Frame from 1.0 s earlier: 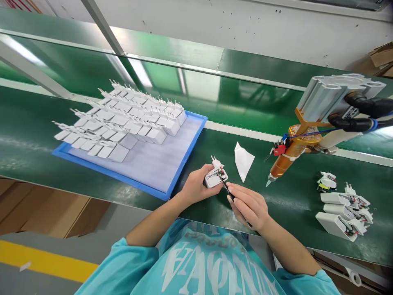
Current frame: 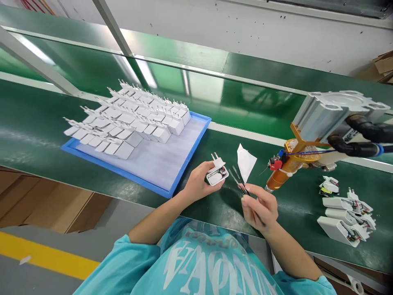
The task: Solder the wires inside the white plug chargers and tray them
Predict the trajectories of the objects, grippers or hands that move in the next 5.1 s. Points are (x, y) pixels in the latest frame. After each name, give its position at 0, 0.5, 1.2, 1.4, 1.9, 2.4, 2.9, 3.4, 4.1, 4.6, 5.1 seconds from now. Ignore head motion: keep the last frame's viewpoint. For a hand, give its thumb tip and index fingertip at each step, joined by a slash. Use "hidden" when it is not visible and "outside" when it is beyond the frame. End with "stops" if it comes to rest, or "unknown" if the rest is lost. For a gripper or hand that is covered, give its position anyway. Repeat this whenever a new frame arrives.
white plug charger: (217, 174) (213, 171) (227, 186) (226, 186) (226, 188) (223, 183) (222, 181) (222, 185) (206, 164) (200, 160) (170, 136)
black tweezers: (243, 188) (225, 181) (222, 175) stops
left hand: (221, 179)/(220, 165) (220, 176)/(218, 162) (227, 191)/(231, 181) (227, 192)/(231, 182) (226, 193)/(230, 185) (224, 184)/(227, 174) (223, 179)/(223, 168) (228, 187)/(227, 173) (203, 154)/(207, 157) (194, 150)/(196, 152) (175, 138)/(172, 138)
right hand: (242, 199)/(239, 197) (232, 184)/(224, 170) (219, 192)/(225, 167) (220, 192)/(224, 168) (220, 190)/(221, 175) (228, 180)/(229, 169) (226, 181)/(226, 178) (226, 182)/(228, 178) (227, 180)/(220, 181) (223, 183)/(224, 189) (233, 181)/(224, 180)

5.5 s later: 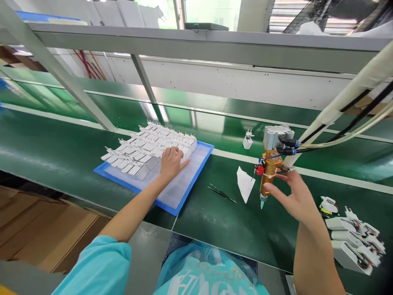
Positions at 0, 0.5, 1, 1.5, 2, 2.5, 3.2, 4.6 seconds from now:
white plug charger: (248, 141) (245, 150) (242, 160) (238, 169) (233, 176) (213, 202) (205, 202) (210, 208)
orange hanging pneumatic dispenser: (270, 169) (273, 164) (276, 165) (269, 164) (266, 157) (235, 158) (224, 165) (220, 167)
right hand: (265, 184)/(273, 171) (259, 180)/(264, 185) (263, 181)/(266, 184) (257, 180)/(260, 182) (256, 173)/(259, 176) (214, 169)/(224, 167) (205, 175)/(216, 180) (198, 180)/(211, 186)

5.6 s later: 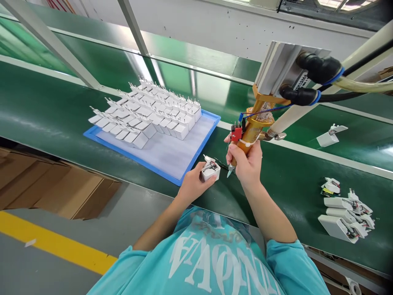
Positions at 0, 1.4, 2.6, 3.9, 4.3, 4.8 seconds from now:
white plug charger: (210, 170) (216, 167) (206, 158) (155, 131) hidden hidden
white plug charger: (329, 138) (329, 138) (329, 138) (329, 138) (329, 138) (258, 115)
orange hanging pneumatic dispenser: (250, 135) (326, 148) stops
left hand: (215, 176)/(211, 169) (219, 165)/(214, 155) (211, 161)/(203, 150) (159, 136)/(157, 133) (156, 134)/(150, 128) (156, 135)/(153, 130)
right hand: (230, 142)/(235, 144) (221, 166)/(224, 161) (208, 155)/(205, 151) (208, 153)/(207, 156) (220, 145)/(219, 141) (253, 116)/(262, 114)

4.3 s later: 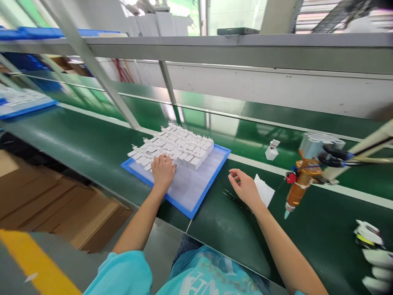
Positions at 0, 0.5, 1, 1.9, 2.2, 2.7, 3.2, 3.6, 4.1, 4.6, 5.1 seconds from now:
white plug charger: (271, 152) (264, 150) (238, 146) (225, 194) (240, 193) (240, 201) (239, 205) (245, 211) (248, 214) (247, 214) (237, 212)
orange hanging pneumatic dispenser: (303, 180) (303, 180) (303, 180) (303, 180) (303, 180) (303, 180) (264, 158) (254, 172) (251, 175) stops
left hand: (174, 165)/(170, 161) (174, 167)/(172, 162) (175, 165)/(174, 161) (211, 181)/(218, 172) (231, 199)/(231, 176) (226, 193)/(232, 184) (232, 211)/(231, 199) (234, 217)/(234, 207) (237, 220)/(235, 216) (238, 221)/(237, 214) (237, 219)/(236, 210)
right hand: (230, 177)/(229, 174) (261, 149)/(269, 148) (238, 149)/(243, 146) (224, 197)/(222, 171) (226, 193)/(227, 168) (305, 203)/(308, 195) (249, 175)/(252, 170) (234, 180)/(246, 179) (235, 182)/(248, 187) (239, 184)/(247, 187) (227, 183)/(242, 188)

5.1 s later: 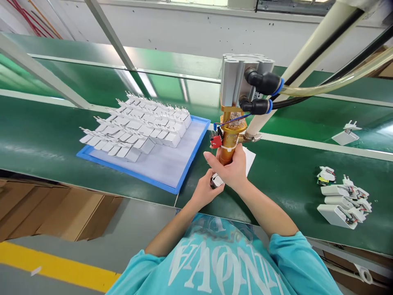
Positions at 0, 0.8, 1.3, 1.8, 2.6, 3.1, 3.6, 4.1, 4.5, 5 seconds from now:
white plug charger: (217, 179) (215, 179) (213, 172) (215, 176) (228, 186) (227, 189) (225, 189) (227, 192) (229, 188) (218, 178)
orange hanging pneumatic dispenser: (230, 139) (222, 136) (227, 129) (279, 131) (282, 138) stops
left hand: (223, 184)/(221, 176) (224, 185)/(219, 173) (219, 178)/(214, 165) (222, 183)/(217, 167) (232, 197)/(233, 180) (231, 198)/(231, 186) (232, 198)/(230, 186) (232, 202)/(231, 189) (233, 198)/(233, 183) (219, 174)/(219, 174)
right hand: (205, 153)/(222, 155) (198, 153)/(206, 151) (206, 151)/(214, 147) (255, 146)/(271, 132) (226, 193)/(224, 187) (225, 196)/(224, 191) (225, 200)/(224, 191) (227, 203)/(224, 198) (244, 186)/(242, 183) (240, 186)/(237, 189)

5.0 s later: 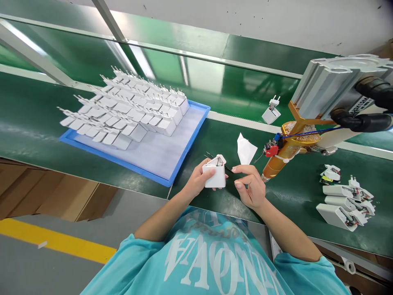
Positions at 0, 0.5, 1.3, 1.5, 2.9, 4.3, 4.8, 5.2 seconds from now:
white plug charger: (215, 173) (224, 176) (222, 179) (223, 178) (172, 146) (146, 131) hidden hidden
left hand: (216, 169)/(217, 167) (226, 180)/(224, 165) (227, 179)/(224, 166) (226, 179)/(224, 165) (169, 141)/(159, 149) (155, 130)/(151, 140) unknown
right hand: (239, 183)/(235, 187) (228, 172)/(231, 165) (219, 179)/(223, 167) (219, 178)/(222, 168) (226, 169)/(224, 159) unknown

